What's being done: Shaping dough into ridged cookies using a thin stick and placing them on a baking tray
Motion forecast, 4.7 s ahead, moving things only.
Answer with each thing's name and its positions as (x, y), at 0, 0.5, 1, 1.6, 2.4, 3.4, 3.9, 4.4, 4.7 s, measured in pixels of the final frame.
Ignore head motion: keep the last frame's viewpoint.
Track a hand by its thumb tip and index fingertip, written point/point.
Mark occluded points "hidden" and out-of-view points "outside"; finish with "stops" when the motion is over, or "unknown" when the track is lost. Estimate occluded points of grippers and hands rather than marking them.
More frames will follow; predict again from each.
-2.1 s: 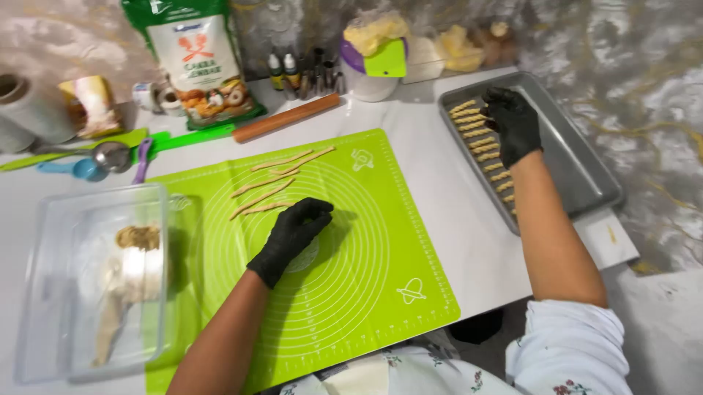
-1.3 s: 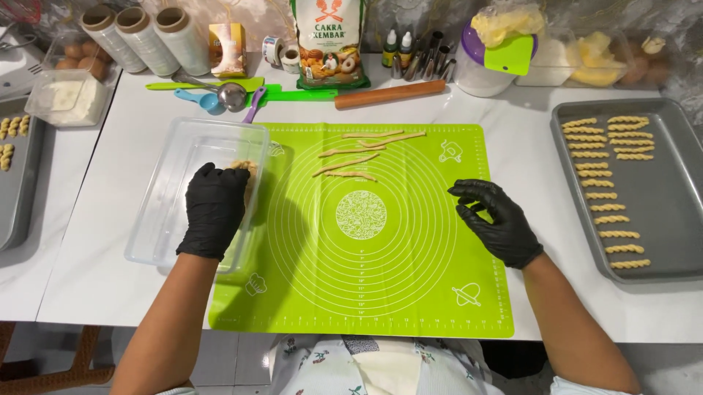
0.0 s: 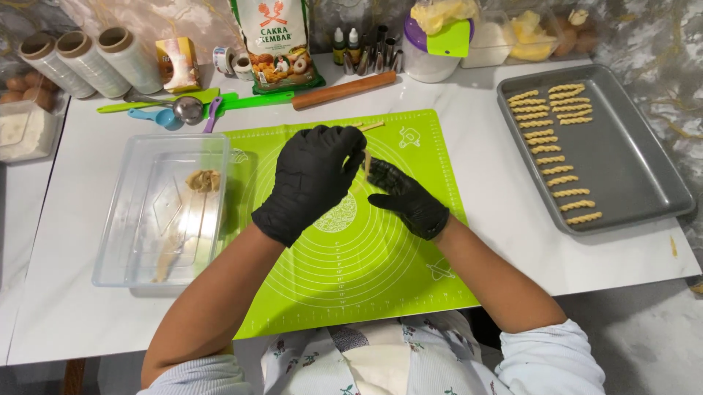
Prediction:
thin dough strip: (367, 163) (383, 230) (388, 235) (384, 238) (380, 230) (376, 234) (373, 235) (367, 233) (371, 223)
left hand: (358, 154)/(352, 153) (351, 236)/(352, 231) (371, 265)/(368, 227) (378, 315)/(373, 265) (365, 304)/(356, 252) (354, 300)/(347, 253) (377, 325)/(380, 277) (321, 242)/(338, 210) (374, 203)/(390, 180)
right hand: (369, 199)/(370, 163) (407, 225)/(404, 217) (411, 258)/(410, 228) (396, 248)/(398, 210) (409, 245)/(402, 209) (399, 225)/(388, 193) (372, 221)/(358, 192) (378, 249)/(362, 221) (346, 298)/(324, 272)

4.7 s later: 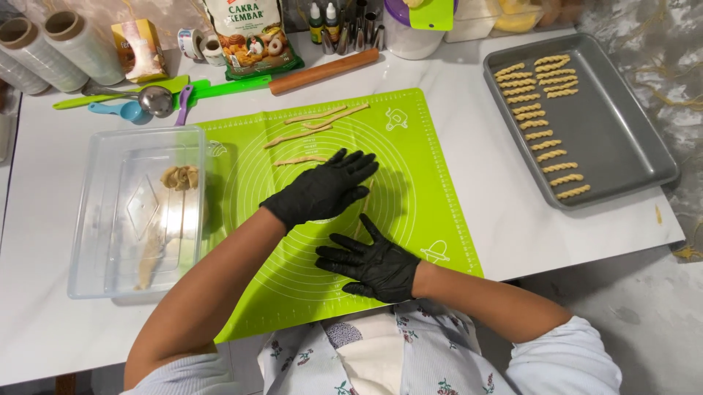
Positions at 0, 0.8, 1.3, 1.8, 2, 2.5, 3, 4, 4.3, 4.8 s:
thin dough strip: (364, 211) (373, 220) (375, 218) (373, 209) (378, 206) (385, 195) (382, 186) (354, 165) stops
left hand: (366, 190)/(381, 165) (360, 202)/(375, 182) (348, 189)/(363, 178) (347, 177)/(352, 168) (348, 175)/(349, 172) (376, 187)/(385, 175) (378, 176)/(389, 164) (338, 165)/(340, 154) (340, 167)/(341, 156) (337, 164)/(341, 160)
right hand: (343, 289)/(319, 264) (393, 295)/(373, 260) (408, 266)/(394, 257) (403, 250)/(399, 250) (401, 238)/(403, 235) (390, 191)/(394, 186) (383, 166)/(388, 149) (368, 174)/(371, 157) (370, 172)/(371, 158) (375, 161)/(373, 158)

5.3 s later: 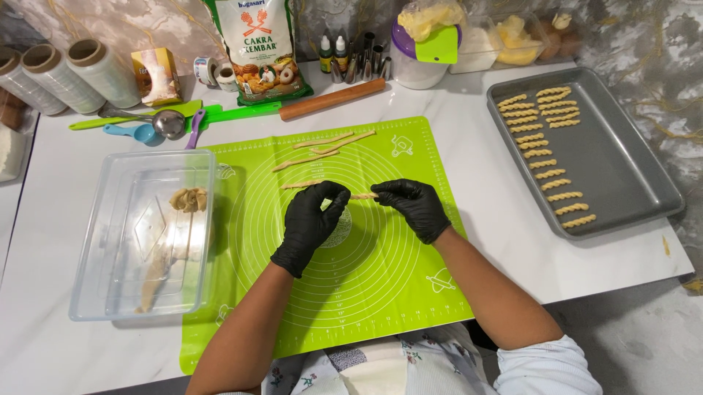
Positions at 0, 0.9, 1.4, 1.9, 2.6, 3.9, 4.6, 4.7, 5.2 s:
thin dough strip: (362, 196) (366, 197) (364, 198) (402, 182) (564, 121) (561, 133) (568, 133) stops
thin dough strip: (305, 183) (305, 183) (305, 183) (305, 183) (305, 183) (305, 183) (301, 187) (304, 186) (352, 214)
left hand: (346, 194)/(344, 191) (350, 198)/(345, 201) (351, 200)/(353, 199) (353, 204)/(363, 212) (360, 213)/(366, 213) (361, 215)/(369, 212) (288, 191)/(289, 174) (290, 187)/(288, 179) (326, 212)/(323, 208)
right hand: (375, 194)/(376, 185) (381, 191)/(379, 183) (381, 191)/(378, 183) (423, 170)/(415, 163) (570, 118)/(573, 111) (578, 103)/(579, 96) (326, 189)/(330, 180) (328, 185)/(332, 180) (387, 205)/(391, 200)

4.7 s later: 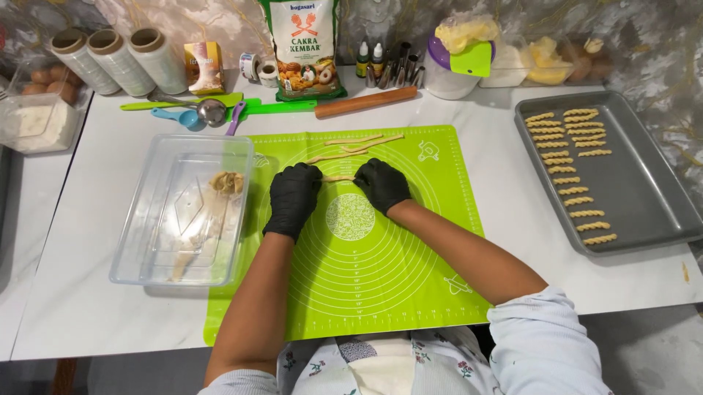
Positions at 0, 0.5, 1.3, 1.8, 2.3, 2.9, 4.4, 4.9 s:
thin dough strip: (338, 178) (385, 201) (405, 249) (399, 231) (393, 211) (404, 206) (384, 175) (399, 233)
left hand: (319, 180)/(318, 173) (355, 205)/(352, 200) (398, 295)/(403, 260) (398, 265)/(391, 226) (392, 230)/(377, 188) (395, 258)/(387, 212) (358, 191)/(356, 178) (362, 238)/(363, 230)
right hand: (355, 181)/(360, 178) (413, 204)/(417, 200) (406, 283)/(406, 251) (397, 260)/(403, 221) (396, 221)/(402, 184) (419, 229)/(423, 197) (404, 186)/(406, 176) (427, 226)/(431, 220)

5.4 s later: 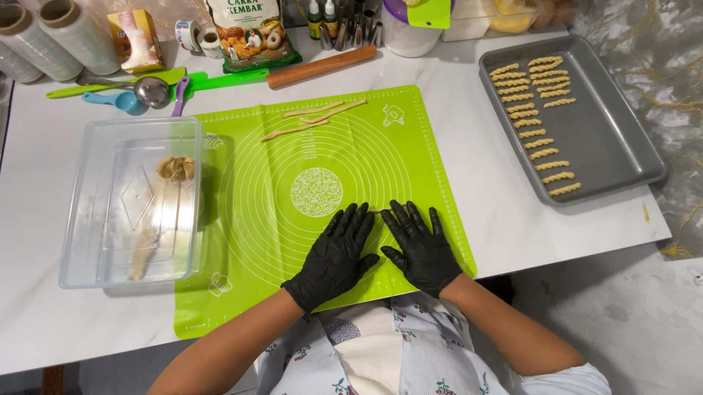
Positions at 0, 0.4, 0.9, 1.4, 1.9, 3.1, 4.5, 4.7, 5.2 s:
thin dough strip: (376, 212) (372, 198) (365, 185) (365, 181) (362, 180) (369, 182) (349, 189) (354, 162) (355, 188)
left hand: (375, 257)/(372, 216) (376, 237)/(360, 193) (365, 208)/(345, 167) (339, 211)/(320, 173) (355, 241)/(340, 199) (357, 224)/(355, 208) (323, 247)/(325, 233) (304, 178)/(314, 161) (360, 167)/(375, 156)
right hand: (384, 247)/(381, 212) (380, 226)/(381, 188) (372, 195)/(374, 158) (392, 191)/(392, 156) (383, 191)/(381, 159) (384, 184)/(377, 155) (360, 170)/(345, 143) (344, 223)/(323, 198) (347, 252)/(325, 224)

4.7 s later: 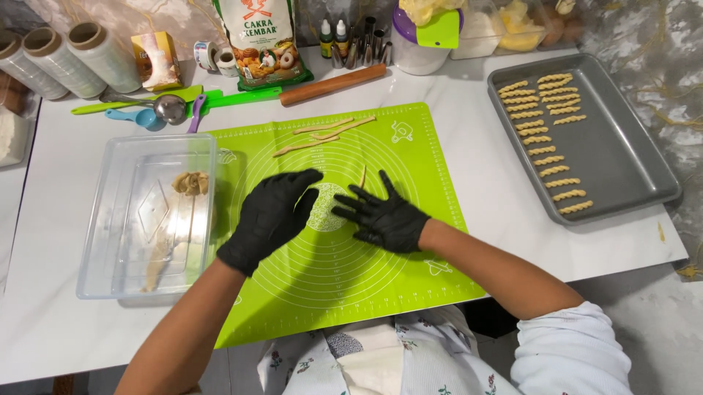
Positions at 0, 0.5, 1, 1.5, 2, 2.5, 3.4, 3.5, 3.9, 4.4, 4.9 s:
thin dough strip: (364, 179) (364, 203) (370, 196) (374, 197) (375, 198) (375, 199) (376, 200) (378, 202) (373, 190) (371, 184) (370, 179)
left hand: (315, 193)/(324, 177) (369, 182)/(384, 171) (349, 190)/(362, 169) (340, 194)/(351, 176) (340, 187)/(347, 172) (332, 184)/(340, 170) (330, 188)/(336, 168) (329, 187)/(334, 167) (347, 174)/(348, 164) (357, 179)/(370, 152) (361, 179)/(368, 170)
right hand: (353, 238)/(332, 212) (356, 267)/(334, 238) (396, 263)/(376, 229) (410, 247)/(393, 224) (397, 236)/(399, 220) (413, 227)/(409, 222) (415, 222)/(417, 217) (416, 219)/(416, 212) (399, 188)/(400, 174) (373, 172)/(377, 145) (380, 160)/(389, 131)

